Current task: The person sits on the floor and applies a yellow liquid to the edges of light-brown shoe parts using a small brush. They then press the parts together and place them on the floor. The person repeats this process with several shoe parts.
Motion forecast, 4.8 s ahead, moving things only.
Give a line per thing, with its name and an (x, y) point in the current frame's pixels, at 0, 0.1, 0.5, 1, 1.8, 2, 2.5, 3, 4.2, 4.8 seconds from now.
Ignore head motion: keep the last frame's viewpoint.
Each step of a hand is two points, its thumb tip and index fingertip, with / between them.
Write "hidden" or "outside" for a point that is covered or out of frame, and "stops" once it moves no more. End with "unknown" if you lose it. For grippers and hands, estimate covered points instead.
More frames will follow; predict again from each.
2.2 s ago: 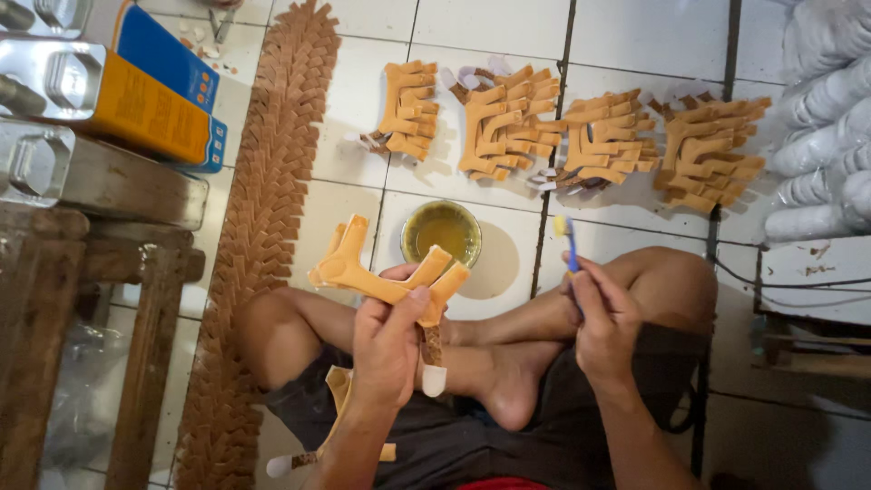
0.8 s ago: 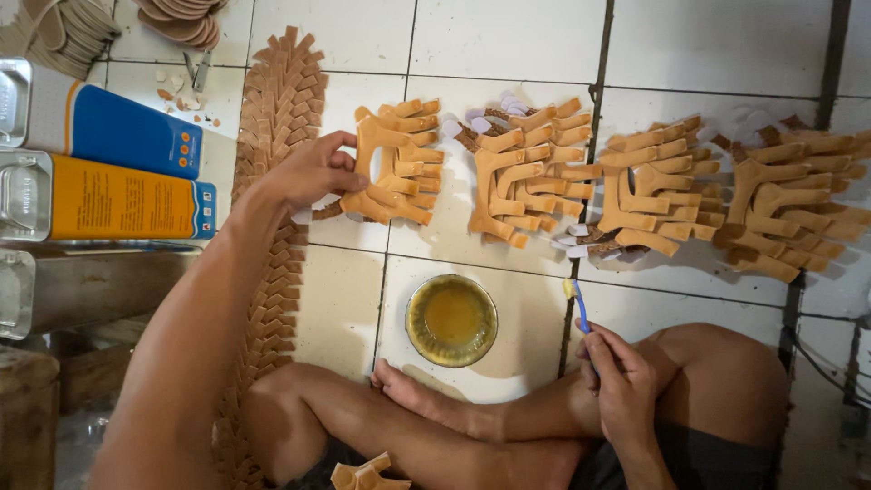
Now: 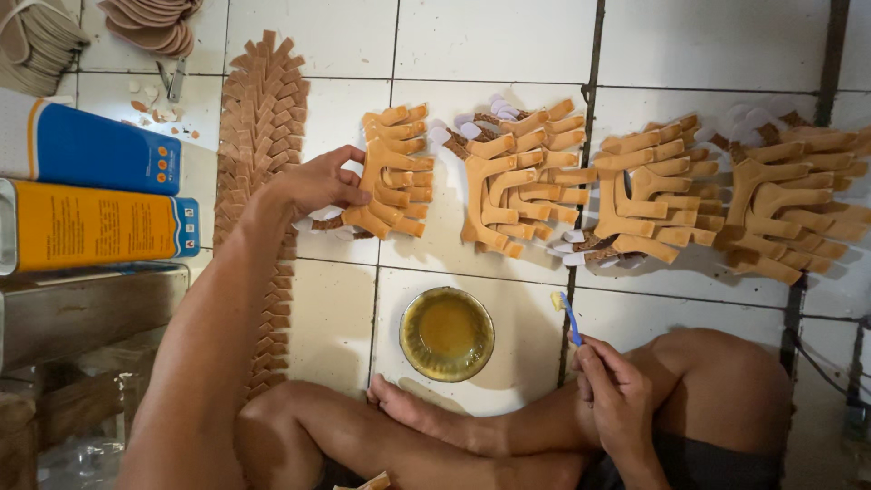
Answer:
blue toothbrush: (572, 323) (571, 322) (570, 321) (571, 308) (561, 361) (536, 439) (588, 457) outside (539, 418) (473, 422)
pair of light-brown sandal uppers: (370, 485) (370, 485) (370, 485) (370, 485) (362, 468) (398, 462) (445, 419) (478, 442) (434, 437) (358, 463)
left hand: (369, 199)/(373, 169) (369, 201)/(371, 170) (371, 199)/(367, 183) (340, 303)/(318, 264) (358, 468)/(364, 446) (380, 464)/(384, 438) (364, 414)/(399, 387) (381, 367)/(413, 342) (377, 445)/(404, 422) (286, 476)/(304, 439)
right hand: (585, 352)/(575, 336) (585, 353)/(575, 337) (585, 354)/(574, 337) (585, 340)/(572, 325) (549, 392)/(538, 371) (502, 450)/(506, 413) (543, 473)/(534, 457) outside (512, 434)/(514, 416) (451, 443)/(441, 403)

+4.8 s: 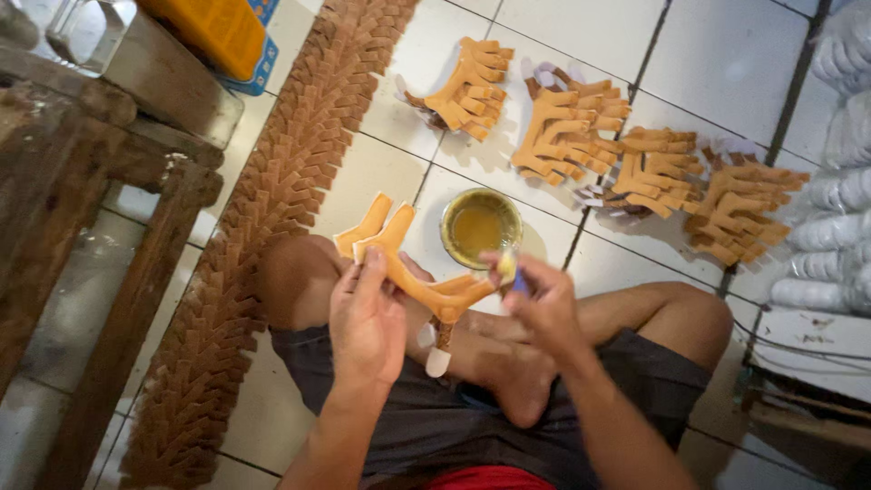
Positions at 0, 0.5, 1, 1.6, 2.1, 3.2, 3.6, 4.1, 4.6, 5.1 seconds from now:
blue toothbrush: (514, 276) (566, 280) (537, 305) (531, 298) (532, 325) (545, 329) (550, 305) (535, 328) (550, 343) (566, 334)
pair of light-brown sandal uppers: (412, 283) (446, 305) (455, 320) (427, 317) (430, 324) (430, 333) (429, 336) (417, 326) (463, 316) (486, 302)
left hand: (372, 255)/(387, 238) (480, 333)/(484, 303) (491, 354)/(498, 324) (463, 344)/(475, 309) (468, 350)/(482, 313) (477, 353)/(482, 311) (478, 353)/(484, 315) (461, 344)/(466, 303) (509, 339)/(523, 310) (443, 277)/(453, 260)
right hand: (493, 289)/(488, 261) (533, 302)/(525, 292) (507, 325)/(524, 323) (537, 333)/(533, 308) (556, 348)/(548, 327) (527, 333)/(535, 326) (506, 335)/(515, 326) (562, 357)/(551, 339) (524, 352)/(532, 341) (530, 330)/(532, 326)

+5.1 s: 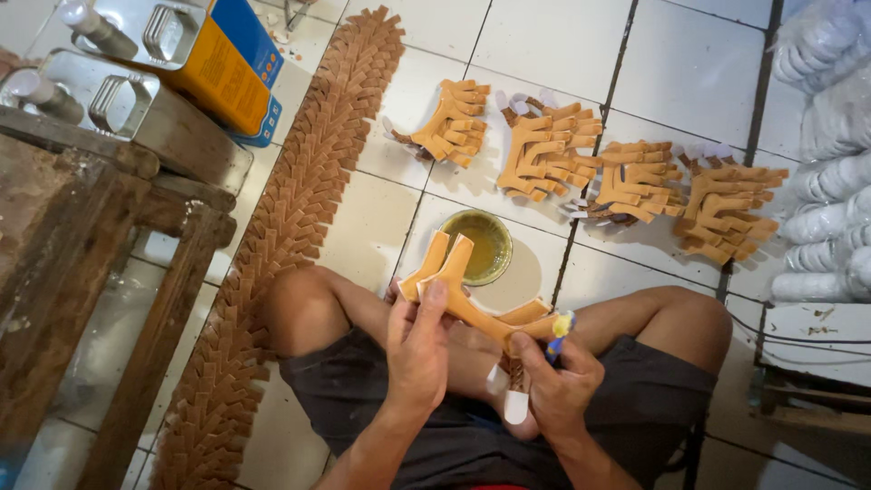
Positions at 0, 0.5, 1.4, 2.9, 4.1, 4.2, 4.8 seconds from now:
blue toothbrush: (558, 339) (497, 262) (544, 302) (526, 313) (544, 308) (544, 316) (564, 278)
pair of light-brown sandal uppers: (475, 312) (400, 320) (468, 352) (466, 352) (430, 311) (429, 312) (428, 318)
left hand: (432, 291)/(442, 275) (365, 304)/(375, 285) (463, 328)/(469, 296) (455, 326)/(458, 287) (471, 331)/(473, 302) (474, 337)/(477, 306) (471, 342)/(474, 309)
right hand: (523, 339)/(525, 334) (510, 273)/(508, 262) (572, 328)/(568, 306) (561, 329)/(556, 306) (563, 335)/(554, 307) (564, 342)/(558, 316) (583, 312)/(577, 291)

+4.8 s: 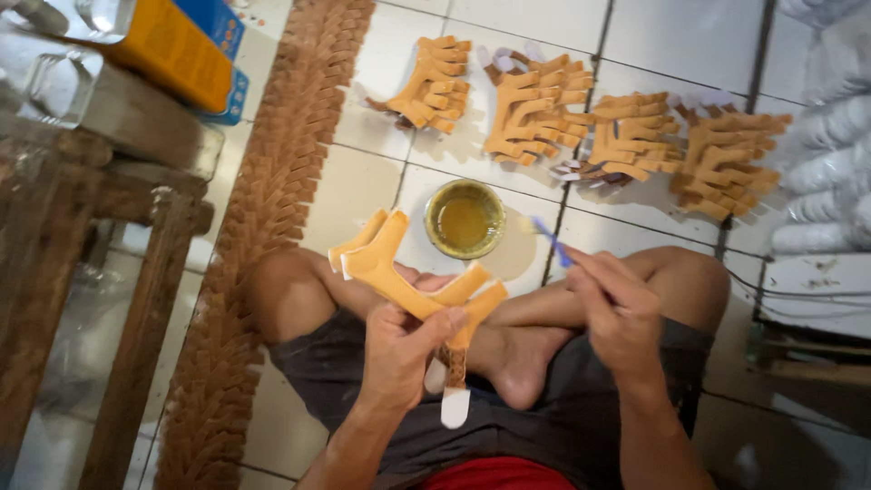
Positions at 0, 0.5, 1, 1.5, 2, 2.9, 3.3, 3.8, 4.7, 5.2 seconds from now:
blue toothbrush: (553, 242) (512, 285) (517, 301) (629, 246) (504, 285) (595, 233) (573, 238) (555, 255) (544, 261) (541, 260)
pair of light-brown sandal uppers: (411, 293) (399, 296) (404, 298) (398, 266) (438, 262) (389, 142) (401, 55) (406, 78) (405, 100) (396, 104)
left hand: (458, 315)/(460, 281) (447, 307)/(447, 277) (449, 313)/(452, 283) (434, 279)/(435, 255) (465, 267)/(476, 250) (390, 176)/(394, 161) (396, 70)/(395, 45) (399, 87)/(403, 72) (404, 91)/(385, 90) (388, 98)/(379, 104)
right hand: (574, 277)/(567, 255) (543, 304)/(534, 283) (555, 312)/(546, 291) (612, 276)/(605, 268) (486, 301)/(488, 289) (588, 251)/(570, 242) (571, 255)/(549, 250) (558, 270)/(537, 269) (547, 274)/(527, 276) (545, 277)/(526, 279)

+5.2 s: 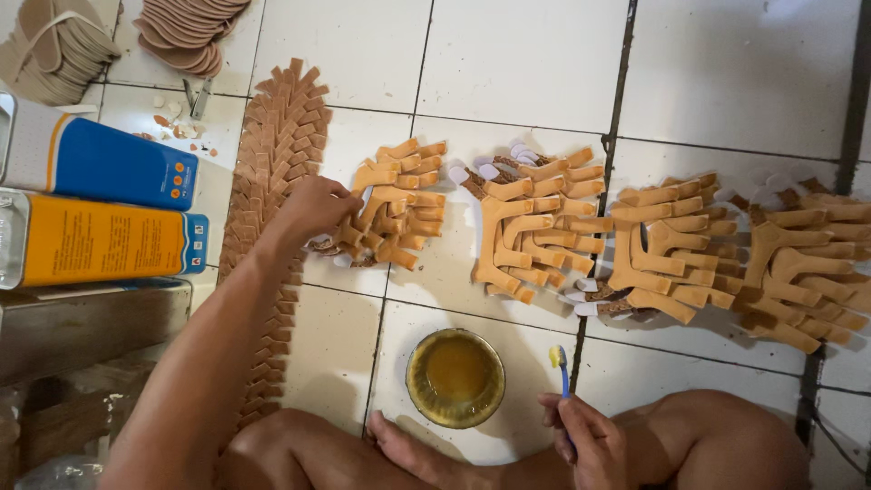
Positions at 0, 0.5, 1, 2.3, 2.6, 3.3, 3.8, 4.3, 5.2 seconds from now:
blue toothbrush: (563, 378) (563, 378) (563, 376) (563, 357) (564, 346) (532, 325) (455, 322) (323, 316) (228, 435)
pair of light-brown sandal uppers: (367, 215) (370, 220) (365, 217) (368, 195) stops
round glue bowl: (456, 377) (456, 377) (456, 377) (456, 377) (456, 377) (454, 367) (395, 367) (358, 376) outside
left hand: (360, 204)/(353, 208) (359, 210)/(352, 210) (361, 203)/(356, 206) (331, 207)/(314, 194) (365, 342)/(330, 315) (242, 479)/(215, 469) outside outside outside
right hand: (569, 405)/(546, 402) (567, 404)/(546, 401) (567, 401)/(545, 399) (556, 378)/(546, 368) (549, 363)/(543, 350) (515, 336)/(519, 303) (434, 341)/(436, 301) (334, 336)/(330, 314) (250, 456)/(254, 433)

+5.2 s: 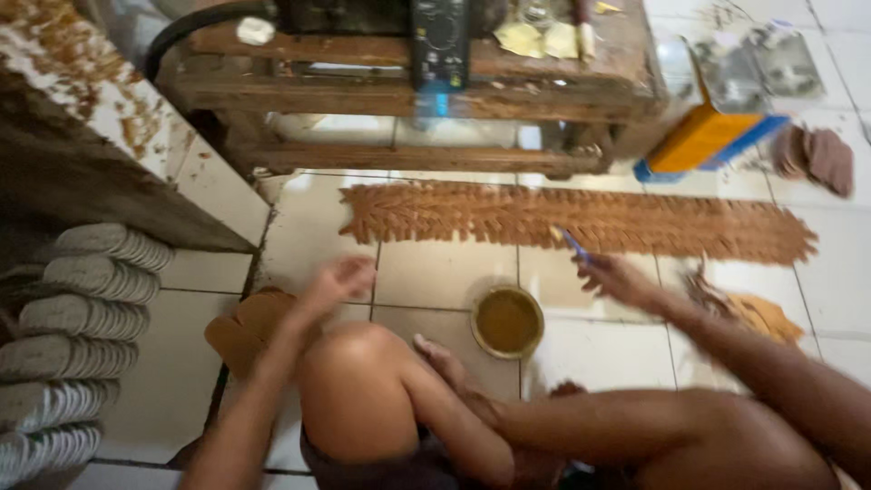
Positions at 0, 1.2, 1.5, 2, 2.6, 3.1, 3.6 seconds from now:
blue toothbrush: (576, 246) (496, 272) (255, 458) outside outside outside outside
left hand: (377, 265)/(381, 252) (381, 348)/(373, 323) outside outside outside outside outside
right hand: (569, 265)/(562, 259) (495, 295)/(480, 287) (306, 457)/(294, 462) outside outside outside outside

